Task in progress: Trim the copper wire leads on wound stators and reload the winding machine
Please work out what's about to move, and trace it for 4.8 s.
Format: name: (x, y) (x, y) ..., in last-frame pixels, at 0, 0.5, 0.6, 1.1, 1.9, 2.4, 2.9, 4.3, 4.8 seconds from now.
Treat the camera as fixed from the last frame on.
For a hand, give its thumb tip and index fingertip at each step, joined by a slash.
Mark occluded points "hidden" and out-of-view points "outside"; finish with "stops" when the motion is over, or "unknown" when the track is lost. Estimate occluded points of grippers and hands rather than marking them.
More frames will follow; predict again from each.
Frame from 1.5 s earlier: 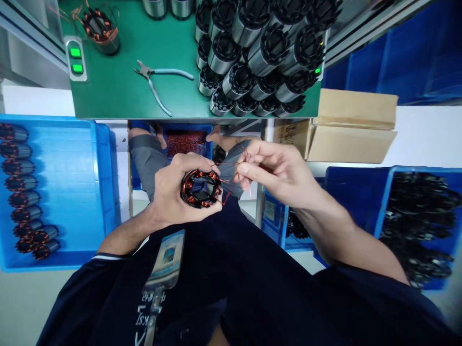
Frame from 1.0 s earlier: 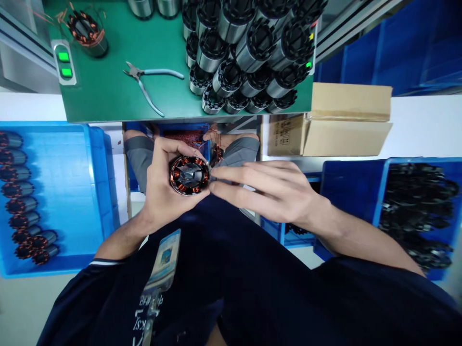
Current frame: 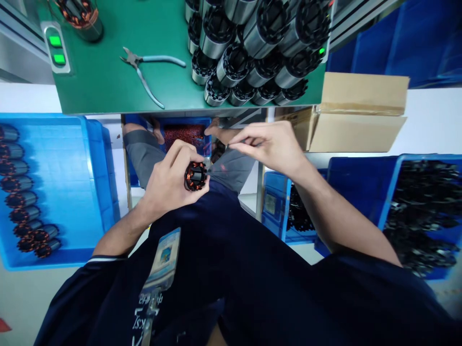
copper-wound stator: (196, 176) (211, 189) (211, 193) (219, 174) (162, 189) (130, 197) (98, 187) (101, 67) (101, 67)
copper-wound stator: (81, 16) (81, 16) (81, 16) (81, 16) (81, 16) (81, 16) (74, 25) (138, 184) (150, 168)
left hand: (209, 178)/(205, 163) (233, 196)/(225, 174) (240, 208)/(225, 176) (182, 204)/(198, 195) (223, 202)/(230, 194) (137, 193)/(157, 189) (106, 183)/(109, 174) (183, 206)/(130, 113) (191, 189)/(166, 140)
right hand: (229, 151)/(230, 146) (226, 177)/(221, 177) (235, 184)/(233, 187) (227, 177)/(240, 183) (234, 212)/(236, 216) (198, 148)/(208, 149) (59, 45)/(81, 40) (176, 224)/(157, 164) (216, 209)/(203, 213)

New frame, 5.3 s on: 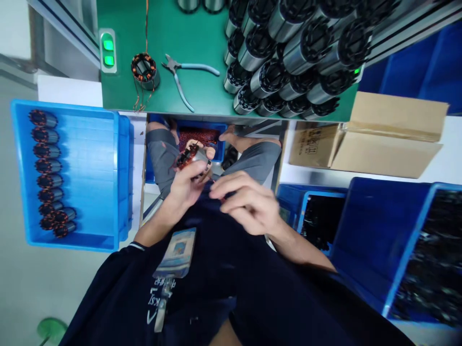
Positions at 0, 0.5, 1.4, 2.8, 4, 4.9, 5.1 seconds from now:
copper-wound stator: (194, 161) (202, 170) (203, 172) (207, 184) (223, 187) (221, 191) (220, 195)
right hand: (225, 215)/(219, 208) (228, 194)/(231, 186) (219, 205)/(221, 204) (245, 184)/(239, 184) (238, 173)/(221, 159) (232, 191)/(242, 200) (233, 193)/(243, 205)

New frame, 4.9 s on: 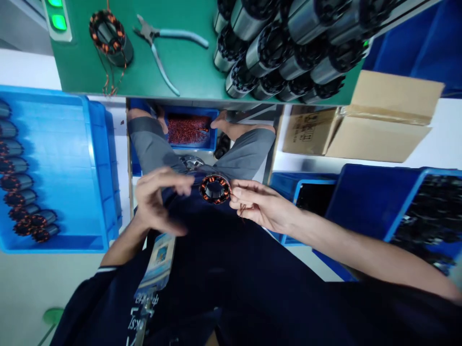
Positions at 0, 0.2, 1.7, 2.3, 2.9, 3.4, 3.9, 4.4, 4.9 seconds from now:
copper-wound stator: (214, 189) (214, 194) (142, 189) (182, 179) (180, 171) (178, 163) (174, 160) (184, 136) (181, 136)
blue-handled wire cutters: (155, 37) (155, 37) (164, 46) (252, 154) (249, 147) (215, 182) (205, 171) (196, 138) (193, 125)
left hand: (185, 213)/(196, 192) (226, 212)/(226, 185) (148, 191)/(142, 174) (199, 195)/(186, 167) unknown
right hand: (227, 191)/(238, 197) (228, 195)/(240, 204) (156, 77)/(159, 46) (193, 166)/(204, 168) (223, 181)/(220, 159) (221, 193)/(202, 177) (203, 180)/(200, 175) (188, 135)/(193, 143) (185, 128)/(196, 137)

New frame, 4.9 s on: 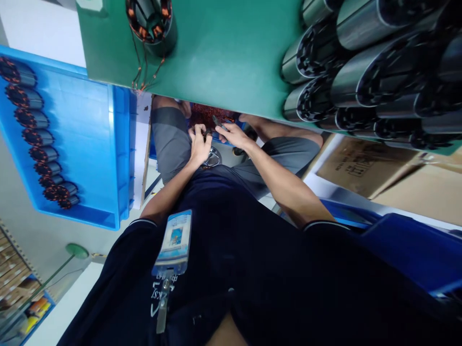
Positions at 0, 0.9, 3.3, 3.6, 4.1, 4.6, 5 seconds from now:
copper-wound stator: (204, 134) (223, 203) (217, 182) (213, 152) (216, 170) (230, 207) (231, 210)
blue-handled wire cutters: (221, 127) (276, 201) (241, 183) (226, 151) (244, 162) (255, 201) (253, 202)
left hand: (209, 135)/(206, 132) (230, 224)/(230, 183) (219, 188)/(219, 162) (210, 139)/(211, 139) (214, 163)/(209, 147) (224, 207)/(220, 189) (223, 202)/(219, 194)
right hand: (210, 127)/(220, 138) (237, 216)/(230, 189) (240, 189)/(224, 169) (225, 156)/(219, 154) (240, 171)/(230, 146) (250, 198)/(234, 175) (248, 199)/(231, 174)

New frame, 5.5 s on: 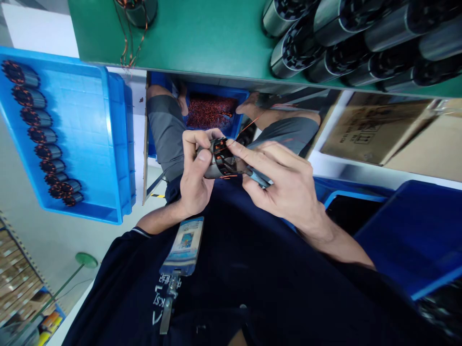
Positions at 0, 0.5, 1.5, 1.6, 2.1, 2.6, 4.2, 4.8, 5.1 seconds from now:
copper-wound stator: (138, 11) (138, 11) (138, 11) (138, 11) (138, 11) (138, 11) (207, 169) (201, 154) (183, 143)
copper-wound stator: (221, 160) (217, 161) (210, 145) (209, 145) (129, 157) (73, 179) (62, 179) stops
blue-handled wire cutters: (250, 171) (248, 172) (230, 153) (226, 146) (218, 137) (209, 153) (335, 145) (276, 152) (247, 196)
left hand: (209, 148)/(207, 150) (205, 156)/(205, 155) (205, 136)/(203, 140) (205, 134)/(203, 138) (132, 163)/(125, 150) (81, 175)/(77, 169) (223, 188)/(225, 147) (196, 166)/(194, 151) (182, 166)/(180, 136)
right hand: (245, 172)/(222, 143) (244, 177)/(223, 136) (231, 160)/(213, 136) (225, 154)/(210, 137) (217, 147)/(210, 135) (207, 159)/(202, 149) (231, 153)/(238, 145) (219, 170)/(223, 155) (240, 201)/(213, 174)

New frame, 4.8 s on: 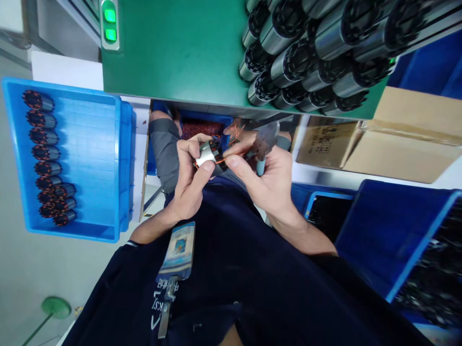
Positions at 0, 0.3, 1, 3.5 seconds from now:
copper-wound stator: (208, 156) (192, 149) (199, 159) hidden
blue-handled wire cutters: (263, 146) (247, 184) (236, 181) (289, 140)
left hand: (207, 163)/(204, 152) (194, 164)/(193, 142) (208, 172)/(192, 167) unknown
right hand: (227, 160)/(226, 154) (241, 191)/(219, 169) (234, 188)/(212, 170) (235, 163)/(228, 143)

